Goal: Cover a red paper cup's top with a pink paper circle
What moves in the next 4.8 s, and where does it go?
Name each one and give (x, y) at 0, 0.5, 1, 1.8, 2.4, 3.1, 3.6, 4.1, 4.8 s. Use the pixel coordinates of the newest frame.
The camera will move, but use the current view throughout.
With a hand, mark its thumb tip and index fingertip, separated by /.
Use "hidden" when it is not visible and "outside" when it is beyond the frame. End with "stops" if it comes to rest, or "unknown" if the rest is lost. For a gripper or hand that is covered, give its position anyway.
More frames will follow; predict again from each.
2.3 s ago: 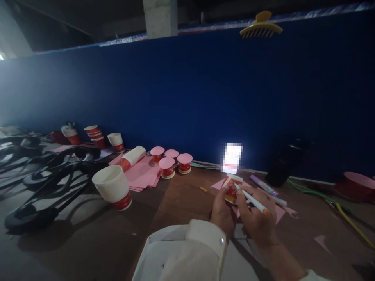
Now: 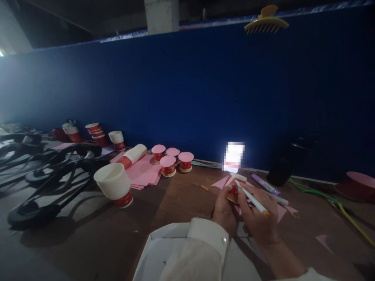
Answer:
small red paper cup: (234, 190) (235, 189) (234, 189) (233, 188) (233, 188) (240, 192) (243, 194) (237, 191) (234, 190)
white marker with orange end: (254, 201) (254, 201) (254, 200) (256, 201) (256, 201) (262, 192) (261, 191) (262, 196) (264, 203)
left hand: (233, 185)/(238, 184) (232, 185)/(237, 183) (231, 184)/(237, 183) (229, 184)/(234, 182) (227, 183)/(231, 181) (233, 185)/(239, 184) (239, 186)/(242, 183) (242, 188)/(242, 185) (236, 185)/(238, 185)
right hand: (240, 191)/(239, 186) (240, 190)/(239, 185) (241, 190)/(240, 186) (242, 190)/(241, 186) (241, 190)/(240, 186) (251, 184)/(249, 176) (249, 184)/(246, 177) unknown

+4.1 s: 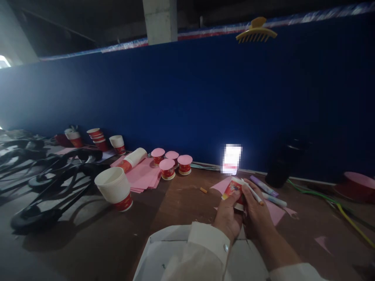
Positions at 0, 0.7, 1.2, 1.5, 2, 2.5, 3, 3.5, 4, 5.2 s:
white marker with orange end: (259, 197) (260, 205) (259, 203) stops

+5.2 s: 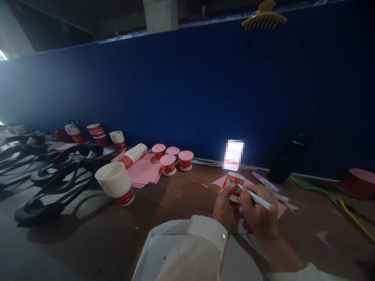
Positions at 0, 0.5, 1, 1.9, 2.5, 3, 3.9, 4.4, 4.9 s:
small red paper cup: (234, 187) (236, 187) (241, 190) (234, 189) stops
white marker with orange end: (258, 199) (267, 191) (266, 194) (264, 200) (262, 198) stops
right hand: (243, 187)/(243, 190) (257, 177)/(255, 174) unknown

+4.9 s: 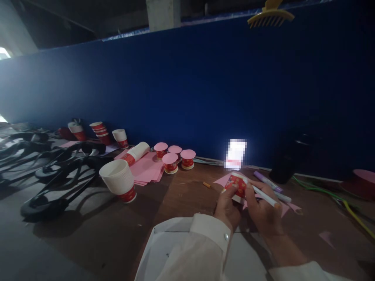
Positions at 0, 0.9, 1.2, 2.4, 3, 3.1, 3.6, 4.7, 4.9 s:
white marker with orange end: (263, 196) (261, 196) (261, 196) (259, 196) (257, 197) stops
right hand: (248, 185)/(247, 183) (247, 186)/(245, 185) (246, 186)/(245, 185) (244, 187)/(243, 187) (241, 188)/(239, 185) stops

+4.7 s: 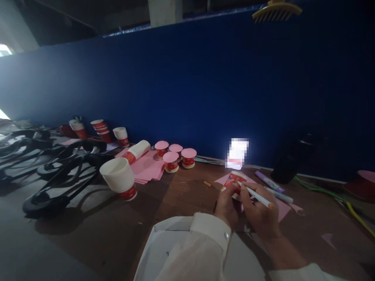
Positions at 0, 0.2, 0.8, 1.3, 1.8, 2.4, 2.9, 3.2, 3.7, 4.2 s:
white marker with orange end: (257, 197) (257, 196) (258, 196) (259, 196) (268, 200) (264, 198) stops

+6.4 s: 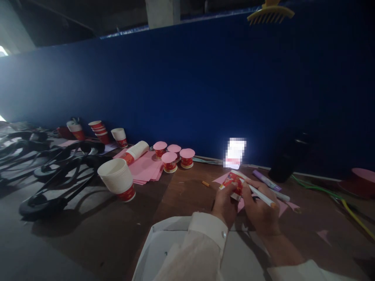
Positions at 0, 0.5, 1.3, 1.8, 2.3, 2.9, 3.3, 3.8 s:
small red paper cup: (234, 186) (233, 186) (233, 186) (234, 185) (241, 188) (242, 186) (240, 186) (239, 186)
white marker with orange end: (260, 195) (259, 196) (258, 197) (267, 199) (268, 192) (259, 185) stops
left hand: (238, 183)/(238, 180) (238, 183)/(238, 180) (238, 183)/(237, 184) (236, 182)/(235, 179) (239, 182)/(240, 179) (237, 181)/(241, 180) (251, 189)/(247, 185) (255, 193)/(247, 185)
right hand: (245, 184)/(244, 183) (244, 184)/(243, 184) (242, 185)/(241, 185) (250, 183)/(247, 180) (256, 177)/(247, 175) (249, 181)/(244, 182) (243, 190)/(246, 183) (247, 186)/(246, 183)

